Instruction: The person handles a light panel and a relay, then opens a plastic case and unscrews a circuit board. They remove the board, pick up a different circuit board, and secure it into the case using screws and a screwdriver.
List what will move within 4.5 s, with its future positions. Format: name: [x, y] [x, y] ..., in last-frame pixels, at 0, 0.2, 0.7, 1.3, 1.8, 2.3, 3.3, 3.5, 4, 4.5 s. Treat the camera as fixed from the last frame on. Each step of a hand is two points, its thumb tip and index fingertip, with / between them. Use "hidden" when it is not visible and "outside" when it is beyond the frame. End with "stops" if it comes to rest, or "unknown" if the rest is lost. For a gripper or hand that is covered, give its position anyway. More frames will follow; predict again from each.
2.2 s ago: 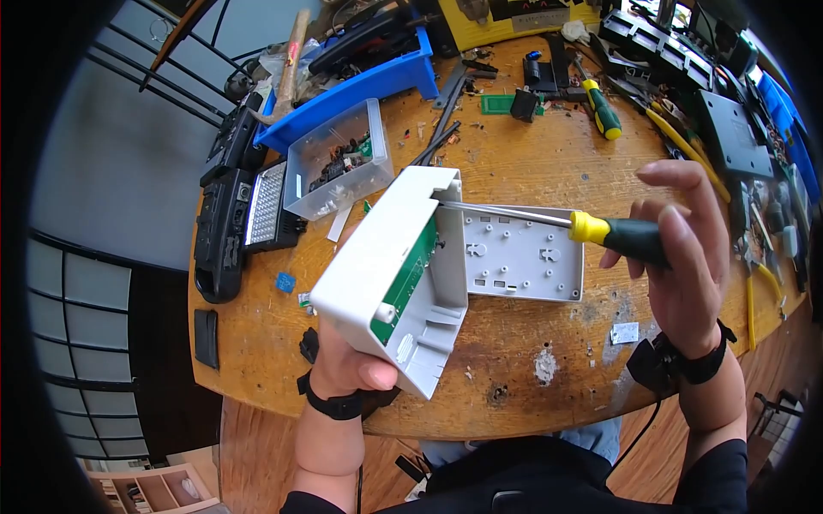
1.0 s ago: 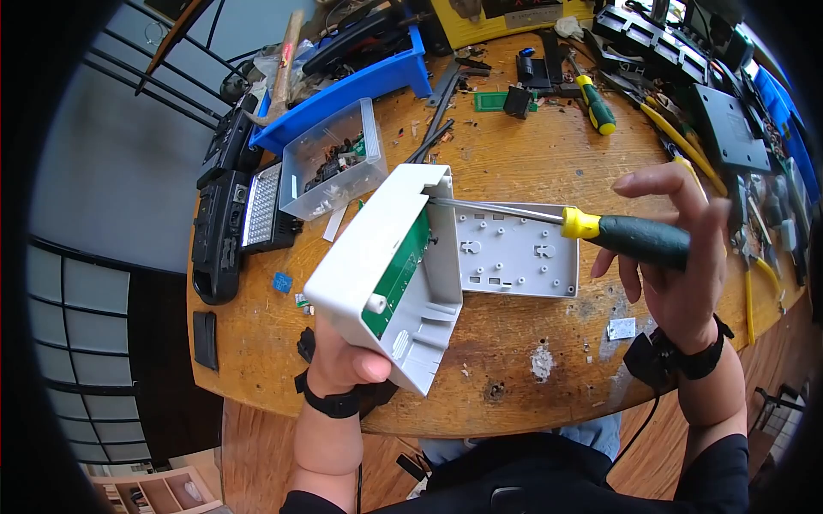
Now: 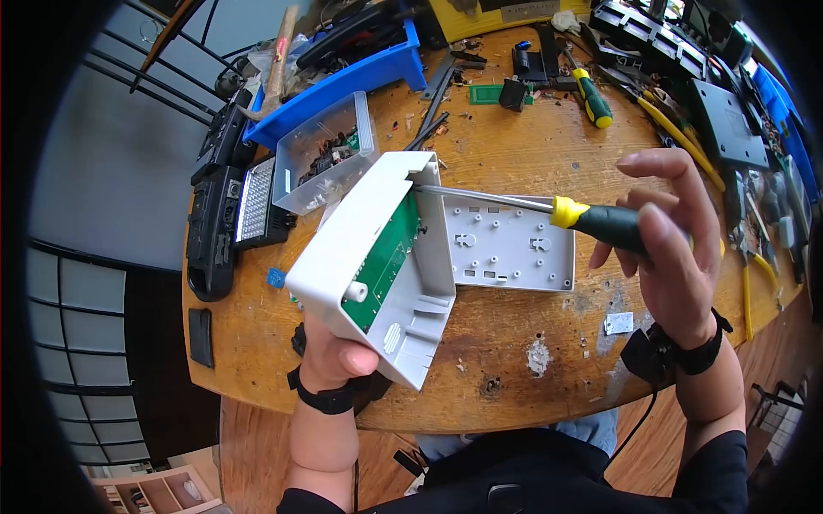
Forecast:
white plastic case with green circuit board: [375, 267] [379, 270] [382, 268] [371, 268] [374, 266] [354, 270] [345, 298] [337, 316] [338, 304] [345, 300]
long green and yellow screwdriver: [570, 213] [577, 217] [578, 216] [548, 310] [533, 325] [529, 375] [525, 364] [525, 367] [519, 374] [536, 378]
left hand: [362, 366]/[368, 236] [368, 363]/[373, 240] [372, 361]/[369, 233] [318, 359]/[356, 235] [325, 386]/[343, 235] [335, 423]/[316, 206] [403, 431]/[314, 183] [322, 372]/[282, 200] [398, 446]/[285, 189] [307, 331]/[301, 186]
right hand: [663, 206]/[616, 163] [680, 230]/[628, 158] [662, 225]/[636, 160] [653, 310]/[608, 263] [618, 351]/[595, 284] [566, 404]/[599, 384] [599, 350]/[585, 358] [584, 367]/[588, 360] [563, 393]/[582, 349] [560, 390]/[584, 349]

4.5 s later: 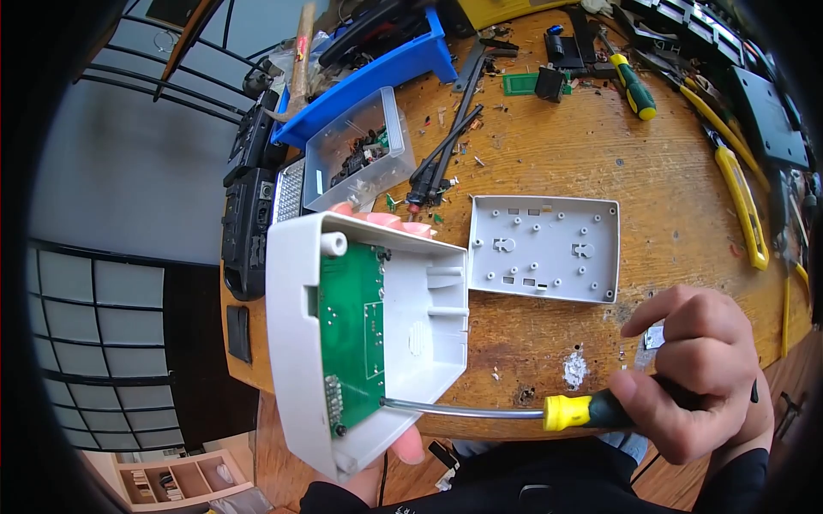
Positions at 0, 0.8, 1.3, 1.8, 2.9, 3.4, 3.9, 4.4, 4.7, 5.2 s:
white plastic case with green circuit board: [364, 334] [376, 341] [370, 342] [366, 333] [366, 335] [368, 337] [374, 329] [390, 323] [394, 317] [401, 319]
long green and yellow screwdriver: [563, 412] [581, 381] [579, 377] [568, 378] [576, 380] [581, 367] [591, 379] [580, 381] [592, 386] [595, 400]
left hand: [323, 369]/[315, 208] [440, 476]/[311, 208] [425, 487]/[290, 206] [398, 474]/[292, 210] [415, 492]/[293, 208] [429, 502]/[299, 210] [423, 490]/[324, 214] [425, 479]/[340, 216] [426, 463]/[348, 213] [442, 448]/[365, 226]
right hand: [588, 423]/[616, 391] [654, 349]/[637, 307] [719, 339]/[651, 262] [711, 353]/[634, 264] [668, 405]/[647, 265] [687, 334]/[648, 267] [719, 331]/[673, 268] [714, 343]/[665, 276] [700, 405]/[681, 279] [706, 447]/[657, 357]

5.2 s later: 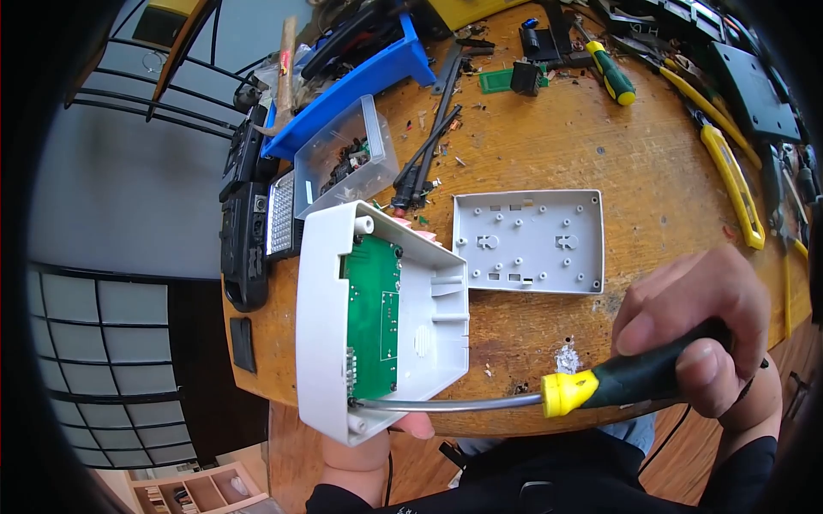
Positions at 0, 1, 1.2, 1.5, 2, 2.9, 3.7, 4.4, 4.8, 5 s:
white plastic case with green circuit board: [378, 319] [379, 304] [384, 309] [389, 311] [368, 303] [393, 302] [406, 296] [401, 302] [398, 295] [396, 293]
long green and yellow screwdriver: [567, 392] [555, 413] [552, 419] [551, 427] [538, 397] [549, 387] [547, 400] [539, 400] [536, 405] [534, 405]
left hand: [418, 440]/[345, 232] [374, 375]/[370, 242] [324, 341]/[372, 217] [361, 394]/[374, 216] [392, 420]/[310, 223] [372, 431]/[296, 233] [394, 438]/[322, 225] [346, 450]/[302, 238] [305, 455]/[302, 227] [337, 455]/[303, 228]
right hand: [691, 442]/[635, 347] [601, 454]/[618, 453] [591, 435]/[607, 457] [594, 433]/[608, 467] [593, 444]/[567, 371] [587, 417]/[572, 386] [578, 418]/[567, 358] [585, 431]/[576, 364] [575, 441]/[568, 389] [589, 417]/[569, 389]

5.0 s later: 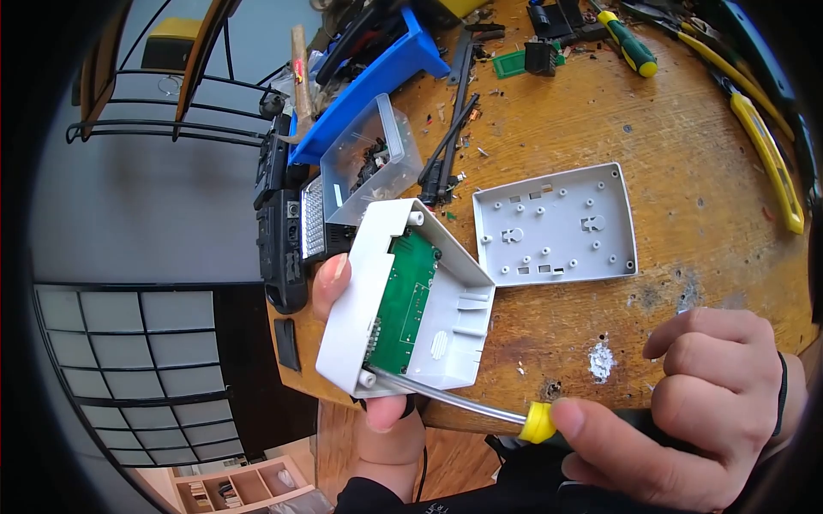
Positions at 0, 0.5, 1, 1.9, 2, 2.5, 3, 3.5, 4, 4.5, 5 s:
white plastic case with green circuit board: [405, 302] [403, 297] [371, 324] [358, 338] [361, 339] [372, 349] [377, 358] stops
long green and yellow screwdriver: [540, 423] [548, 417] [644, 152] [654, 190] [655, 192] [647, 196] stops
left hand: [347, 458]/[312, 243] [352, 447]/[304, 237] [246, 372]/[348, 210] [251, 391]/[380, 213] [252, 390]/[387, 215] [252, 378]/[400, 224] [257, 372]/[404, 237] [250, 368]/[415, 235] [251, 365]/[418, 229] [248, 370]/[422, 229] [256, 393]/[434, 230]
right hand: [604, 435]/[570, 415] [611, 429]/[573, 437] [702, 202]/[671, 140] [712, 236]/[665, 174] [713, 238]/[664, 176] [710, 233]/[659, 169] stops

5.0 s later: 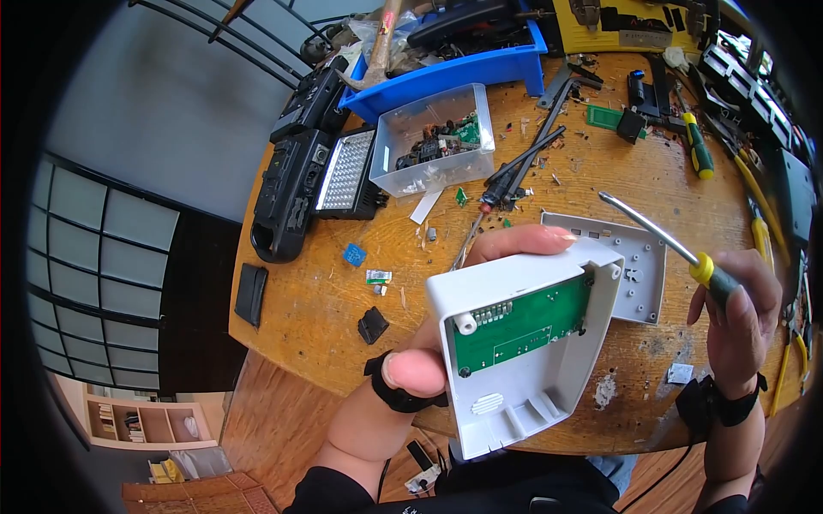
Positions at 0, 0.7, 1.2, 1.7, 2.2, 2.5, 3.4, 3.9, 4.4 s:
white plastic case with green circuit board: [522, 342] [524, 342] [535, 341] [480, 312] [459, 276] [444, 267] [436, 223] [462, 194] [465, 190]
long green and yellow screwdriver: [702, 269] [701, 268] [690, 264] [641, 243] [673, 209] [676, 208] [657, 224] [658, 222] [664, 221]
left hand: [356, 368]/[552, 234] [358, 385]/[549, 230] [366, 364]/[539, 233] [347, 253]/[481, 179] [368, 206]/[463, 172] [361, 208]/[445, 181] [359, 199]/[465, 190] [423, 187]/[494, 185] [425, 178]/[498, 183]
right hand: [738, 301]/[711, 255] [737, 301]/[710, 257] [725, 283]/[705, 250] [699, 262]/[684, 240] [714, 217]/[709, 210] [710, 213]/[708, 205] [689, 245]/[706, 237] [691, 249]/[710, 234] [702, 232]/[713, 235]

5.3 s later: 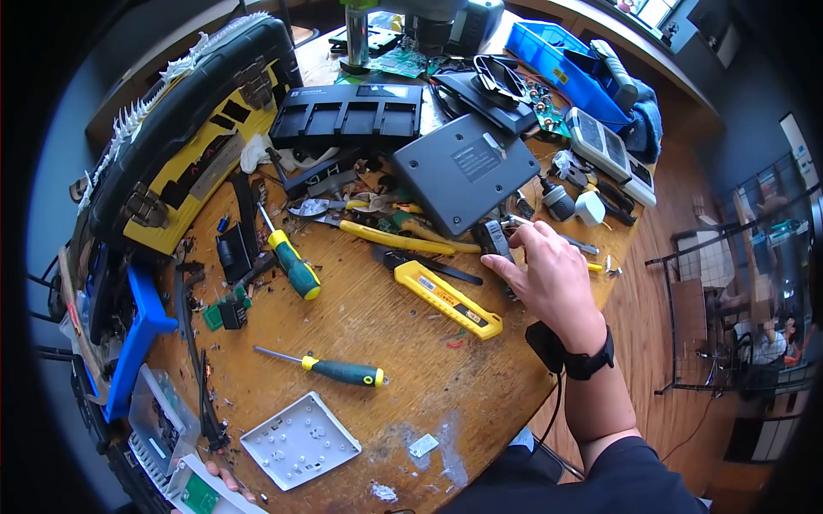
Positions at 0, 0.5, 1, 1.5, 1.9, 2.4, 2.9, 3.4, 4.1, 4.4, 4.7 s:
white plastic case with green circuit board: [203, 496] [207, 496] [207, 496] [210, 501] [209, 502] [211, 502] [214, 505] [222, 509] outside outside outside
metal pliers with yellow handles: [512, 272] [541, 280] hidden hidden hidden [559, 287] stops
silver L-shaped hex key: hidden hidden hidden hidden hidden [485, 245] [483, 241] [484, 232] [499, 270] [393, 430] [305, 504]
left hand: [180, 508]/[200, 460] [176, 508]/[198, 462] [175, 505]/[199, 462] [174, 507]/[199, 465] [173, 509]/[198, 467] [174, 510]/[199, 467] [175, 512]/[199, 466] outside/[180, 461] outside/[184, 466] outside/[194, 472] outside/[215, 477]
right hand: [495, 258]/[518, 247] [527, 278]/[545, 272] [502, 242]/[505, 239] [488, 236]/[488, 234] [493, 242]/[494, 231] [527, 241]/[533, 233] [499, 240]/[498, 233] [504, 231]/[504, 222] [523, 281]/[527, 271] [444, 423]/[447, 411] [345, 503]/[344, 492]

